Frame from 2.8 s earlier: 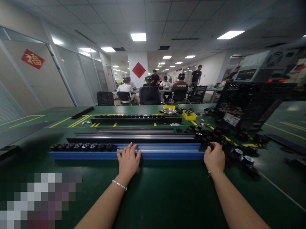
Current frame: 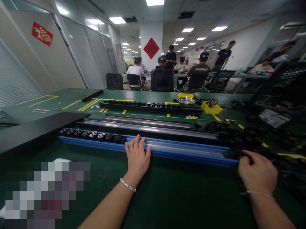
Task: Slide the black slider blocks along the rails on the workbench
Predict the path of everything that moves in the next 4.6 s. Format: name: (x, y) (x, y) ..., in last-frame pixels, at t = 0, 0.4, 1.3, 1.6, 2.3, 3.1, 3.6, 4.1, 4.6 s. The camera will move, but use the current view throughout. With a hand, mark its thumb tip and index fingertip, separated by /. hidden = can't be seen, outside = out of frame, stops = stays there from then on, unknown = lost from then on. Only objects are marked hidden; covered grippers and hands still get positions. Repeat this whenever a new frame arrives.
left hand: (149, 146)/(144, 138) (148, 146)/(144, 139) (149, 146)/(145, 139) (148, 146)/(145, 139) (144, 144)/(140, 136) (133, 140)/(124, 133) (129, 139)/(122, 132) (128, 138)/(119, 134) (128, 138)/(121, 135)
right hand: (244, 156)/(240, 151) (212, 154)/(208, 151) (211, 155)/(210, 159) (210, 155)/(210, 159) (210, 154)/(210, 160) (212, 154)/(211, 159) (223, 152)/(222, 150) (242, 152)/(237, 148) (245, 151)/(236, 146)

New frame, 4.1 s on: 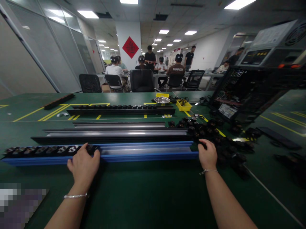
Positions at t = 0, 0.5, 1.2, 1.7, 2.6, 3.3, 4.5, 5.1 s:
black slider block: (92, 149) (93, 149) (102, 149) (107, 149) (119, 148) (123, 148) (130, 148) (136, 148)
left hand: (96, 148)/(87, 144) (96, 148)/(90, 145) (106, 149)/(100, 144) (109, 149)/(103, 144) (120, 150)/(117, 143) (124, 152)/(121, 144) (126, 155)/(125, 148) (130, 160)/(131, 152)
right hand: (201, 145)/(199, 141) (203, 143)/(198, 140) (194, 143)/(188, 140) (195, 142)/(189, 139) (195, 141)/(188, 139) (194, 140)/(188, 139) (206, 136)/(200, 136) (146, 149)/(146, 142)

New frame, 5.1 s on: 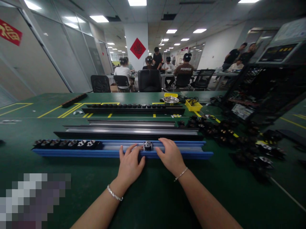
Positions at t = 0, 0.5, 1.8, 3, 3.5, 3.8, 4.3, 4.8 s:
black slider block: (148, 146) (153, 145) (169, 145) (179, 145) (183, 146) (185, 146) (186, 145) (190, 147)
right hand: (158, 147)/(158, 140) (151, 147)/(153, 142) (169, 148)/(170, 142) (178, 147)/(180, 142) (182, 147)/(184, 142) (183, 147)/(185, 143) (184, 147)/(186, 143) (188, 147)/(189, 144)

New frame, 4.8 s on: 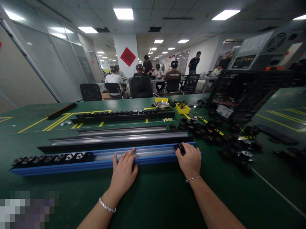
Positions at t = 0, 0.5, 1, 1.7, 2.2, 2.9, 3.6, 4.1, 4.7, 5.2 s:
black slider block: (181, 148) (184, 147) (187, 148) (191, 147) (195, 147) (201, 147) (207, 145) (207, 141) hidden hidden
left hand: (135, 164)/(138, 159) (135, 164)/(138, 158) (135, 164)/(137, 158) (134, 164)/(138, 158) (135, 164)/(137, 158) (135, 164)/(138, 159) (134, 164)/(138, 158) (134, 164)/(138, 158) (135, 164)/(139, 157) (91, 153)/(78, 150)
right hand: (179, 149)/(180, 145) (182, 149)/(182, 145) (185, 149)/(186, 144) (189, 148)/(190, 144) (193, 147)/(193, 144) (198, 147)/(199, 143) (203, 145)/(205, 143) (204, 142)/(207, 139) (190, 144)/(187, 138) (181, 148)/(179, 141)

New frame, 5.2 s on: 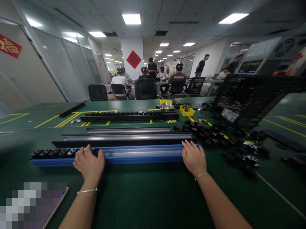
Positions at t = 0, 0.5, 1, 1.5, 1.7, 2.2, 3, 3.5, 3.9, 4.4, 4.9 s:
black slider block: (96, 152) (98, 152) (99, 152) (100, 152) (101, 152) (103, 152) (110, 151) (115, 152) (117, 151) (119, 151) (122, 151)
left hand: (100, 149)/(89, 145) (97, 151)/(90, 151) (98, 151)/(90, 150) (103, 151)/(93, 148) (104, 151)/(95, 148) (106, 151)/(97, 148) (112, 150)/(104, 148) (117, 151)/(108, 146) (119, 151)/(111, 146) (121, 151)/(116, 148) (124, 152)/(118, 148)

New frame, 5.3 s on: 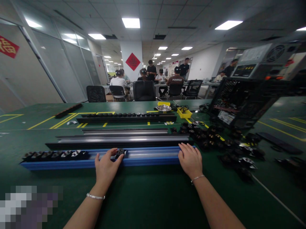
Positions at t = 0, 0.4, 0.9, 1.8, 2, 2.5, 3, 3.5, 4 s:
black slider block: (120, 153) (123, 153) (124, 153) (127, 153) (128, 153) (130, 153) (133, 153) (136, 152) (139, 152)
left hand: (121, 155)/(117, 150) (122, 155)/(118, 150) (123, 154)/(119, 149) (121, 154)/(121, 154) (122, 154)/(122, 155) (124, 156)/(125, 156) (126, 158)/(128, 156) (129, 160)/(132, 157) (132, 163)/(135, 156)

